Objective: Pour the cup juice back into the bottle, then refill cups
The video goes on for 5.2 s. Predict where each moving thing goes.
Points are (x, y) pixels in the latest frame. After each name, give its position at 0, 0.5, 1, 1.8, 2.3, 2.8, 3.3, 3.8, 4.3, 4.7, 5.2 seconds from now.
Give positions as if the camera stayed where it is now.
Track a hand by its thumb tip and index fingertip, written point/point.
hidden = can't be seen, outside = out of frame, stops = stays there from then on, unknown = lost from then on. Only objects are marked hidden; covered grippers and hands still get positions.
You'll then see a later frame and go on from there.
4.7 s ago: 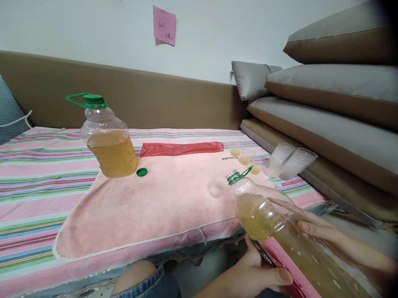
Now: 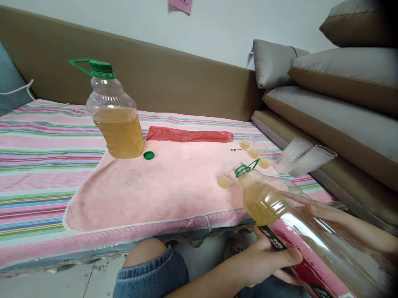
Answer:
open large juice bottle with pink label: hidden (303, 235) (290, 223) (164, 158) (121, 154) (119, 159) (112, 151) stops
clear plastic cup: (226, 177) (226, 177) (226, 177) (226, 177) (226, 177) (226, 177) (226, 177) (226, 177) (231, 174) (266, 167) (281, 167)

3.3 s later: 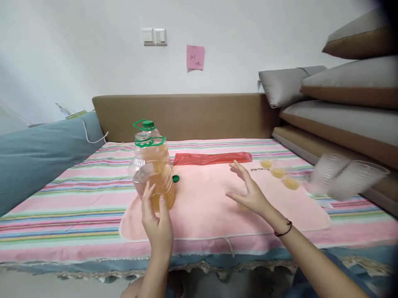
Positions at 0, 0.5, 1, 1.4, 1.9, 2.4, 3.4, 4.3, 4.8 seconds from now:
clear plastic cup: (246, 200) (246, 200) (251, 194) (292, 188) (313, 187) stops
left hand: (163, 196)/(158, 185) (236, 205)/(234, 194) (249, 205)/(243, 193) (264, 222)/(272, 213) (267, 231)/(276, 225) (265, 231)/(275, 224) (265, 231)/(276, 225) (269, 225)/(280, 223) (267, 224)/(280, 222)
right hand: (226, 193)/(234, 161) (257, 202)/(259, 184) (255, 198)/(256, 189) (294, 189)/(299, 183) (315, 189)/(322, 185) (313, 190)/(321, 187) (311, 190)/(320, 186) (341, 175)/(337, 179) (352, 170)/(346, 173)

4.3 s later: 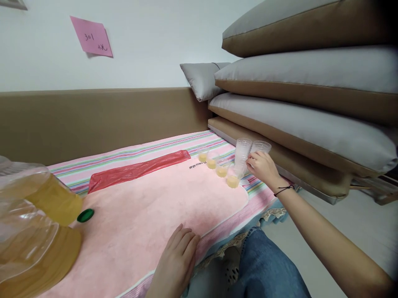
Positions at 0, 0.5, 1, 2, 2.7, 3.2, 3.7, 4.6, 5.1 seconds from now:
clear plastic cup: hidden hidden (210, 200) (194, 210) (195, 208) (190, 211) stops
short stack of clear plastic cups: hidden hidden (201, 216) (178, 238) (178, 238) (190, 244) (258, 178) (245, 173) (245, 173)
left hand: (193, 248)/(203, 238) (190, 249)/(202, 239) (193, 244)/(182, 218) (184, 255)/(171, 227) (178, 257)/(157, 227) (189, 263)/(166, 228) (192, 255)/(169, 219) (185, 243)/(166, 215) (169, 238)/(154, 221)
right hand: (248, 162)/(246, 166) (251, 158)/(249, 161) (225, 207)/(218, 212) (199, 215)/(193, 220) (198, 216)/(189, 210) (189, 276)/(189, 240) (261, 187)/(263, 180) (249, 179)/(255, 173) (199, 221)/(200, 201)

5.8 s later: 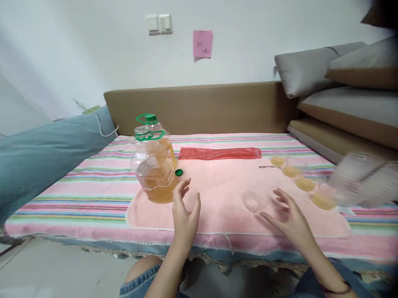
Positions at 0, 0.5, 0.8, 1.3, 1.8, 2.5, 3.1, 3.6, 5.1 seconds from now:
open large juice bottle with pink label: (154, 168) (156, 171) (157, 172) (180, 180) (281, 248) outside (360, 297) (361, 292) outside
left hand: (196, 194)/(187, 181) (138, 183)/(136, 179) (135, 183)/(137, 178) (154, 187)/(156, 171) outside/(249, 207) outside/(325, 254) outside/(315, 259) outside/(326, 265) (321, 297)/(339, 283)
right hand: (260, 209)/(274, 189) (162, 189)/(172, 164) (147, 184)/(164, 157) (169, 191)/(187, 156) (300, 268)/(291, 203) outside/(353, 240) (368, 279)/(329, 234) (359, 268)/(323, 233) (347, 257)/(316, 234)

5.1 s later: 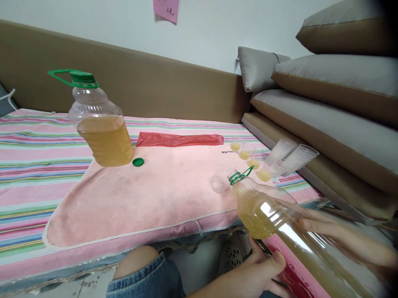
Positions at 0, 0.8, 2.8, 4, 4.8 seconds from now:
open large juice bottle with pink label: (298, 244) (297, 241) (294, 239) (261, 235) (91, 175)
left hand: (279, 258)/(281, 238) (279, 255)/(280, 243) (276, 254)/(277, 241) (243, 250)/(230, 193) (75, 205)/(93, 190)

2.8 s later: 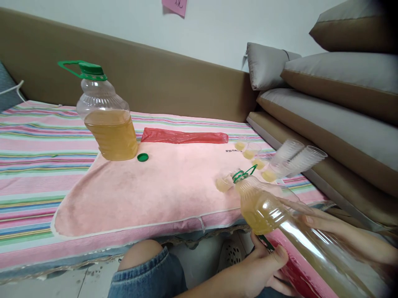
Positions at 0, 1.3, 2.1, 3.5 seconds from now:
open large juice bottle with pink label: (302, 240) (274, 234) (100, 166) (99, 156)
left hand: (283, 253)/(282, 241) (254, 248)/(237, 190) (83, 196)/(100, 182) unknown

